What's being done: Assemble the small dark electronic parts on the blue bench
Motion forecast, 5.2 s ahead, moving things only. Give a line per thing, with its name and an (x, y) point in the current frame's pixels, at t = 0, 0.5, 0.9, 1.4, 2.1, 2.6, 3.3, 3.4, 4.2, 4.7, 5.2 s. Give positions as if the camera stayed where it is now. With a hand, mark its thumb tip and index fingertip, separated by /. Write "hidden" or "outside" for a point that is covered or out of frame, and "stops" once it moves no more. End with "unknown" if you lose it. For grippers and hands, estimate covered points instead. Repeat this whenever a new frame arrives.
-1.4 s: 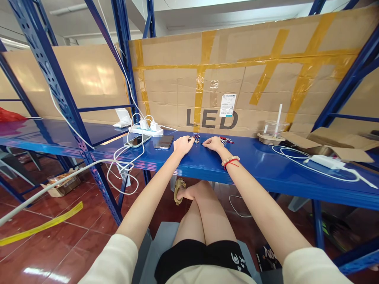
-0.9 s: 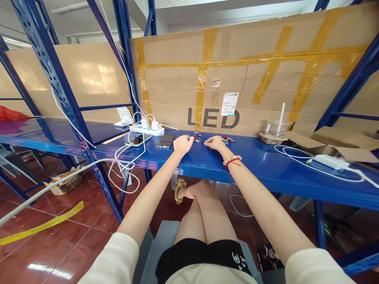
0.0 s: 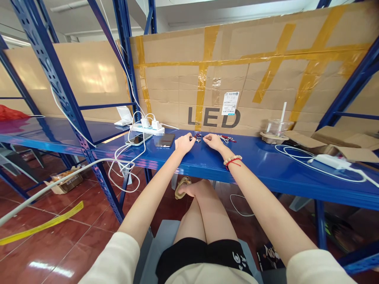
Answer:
right hand: (204, 139)/(203, 139) (202, 139)/(202, 139) (199, 139)/(198, 142) (199, 136)/(197, 137) (195, 136)/(193, 139) (195, 136)/(193, 135) (196, 134)/(193, 133) (196, 135)/(192, 134) (196, 135)/(194, 136) (196, 136)/(195, 136) (192, 140)/(192, 138)

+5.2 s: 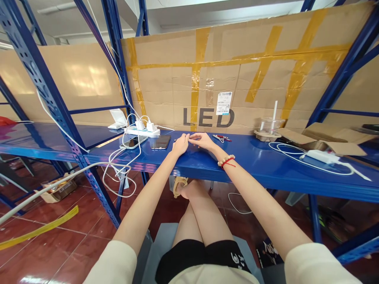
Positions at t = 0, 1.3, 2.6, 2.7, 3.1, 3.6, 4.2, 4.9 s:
left hand: (188, 134)/(189, 139) (186, 133)/(189, 139) (191, 136)/(194, 136) (191, 136)/(194, 136) (190, 136)/(192, 141) (194, 140)/(196, 141) (194, 140)/(196, 139) (193, 140)/(192, 142)
right hand: (187, 141)/(188, 139) (192, 137)/(191, 135) (192, 135)/(191, 134) (191, 135)/(190, 135) (191, 136)/(190, 134) (194, 140)/(193, 139) stops

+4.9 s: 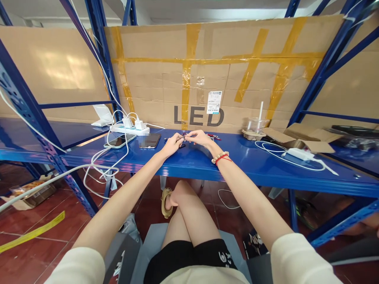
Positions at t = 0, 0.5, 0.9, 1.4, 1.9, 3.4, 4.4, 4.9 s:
small black electronic part: (182, 138) (180, 141) (180, 141) (174, 136) hidden hidden (171, 135) (174, 138)
slim dark component with metal tip: (182, 147) (182, 147) (182, 147) (182, 147) (182, 147) (184, 142) (184, 139) (186, 134)
left hand: (183, 139)/(182, 142) (185, 141)/(183, 142) (185, 141)/(186, 140) (174, 134)/(177, 136) (174, 134)/(176, 140) (176, 135)/(176, 144) (175, 135)/(174, 135) (174, 134)/(177, 141)
right hand: (184, 139)/(185, 140) (183, 140)/(186, 142) (182, 139)/(185, 142) (182, 141)/(183, 141) (182, 145)/(182, 143) (182, 146)/(182, 144) (182, 140)/(180, 141) (183, 135)/(182, 133)

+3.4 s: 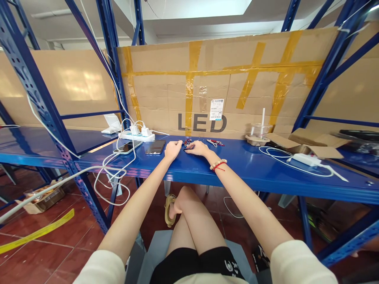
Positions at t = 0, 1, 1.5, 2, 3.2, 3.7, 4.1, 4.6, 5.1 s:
slim dark component with metal tip: (189, 148) (188, 145) (190, 139) hidden (185, 146) (185, 146) (186, 144) (188, 138) (186, 140)
left hand: (181, 141)/(180, 149) (180, 141)/(179, 141) (179, 140)/(182, 147) (181, 139)/(183, 145) (179, 142)/(179, 145) (179, 142)/(179, 145) (181, 141)/(179, 144) (189, 148)/(180, 146) (185, 148)/(180, 148)
right hand: (186, 151)/(186, 149) (186, 145)/(185, 146) (187, 141)/(187, 138) unknown

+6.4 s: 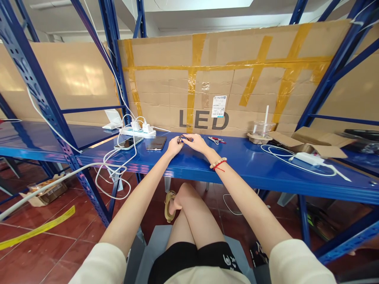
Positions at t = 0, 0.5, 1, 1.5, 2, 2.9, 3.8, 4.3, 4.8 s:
right hand: (183, 140)/(180, 136) (182, 141)/(182, 140) (184, 143)/(184, 141) (186, 138)/(186, 139) (186, 138)/(187, 139) (184, 140)/(185, 141) (187, 138)/(185, 138) stops

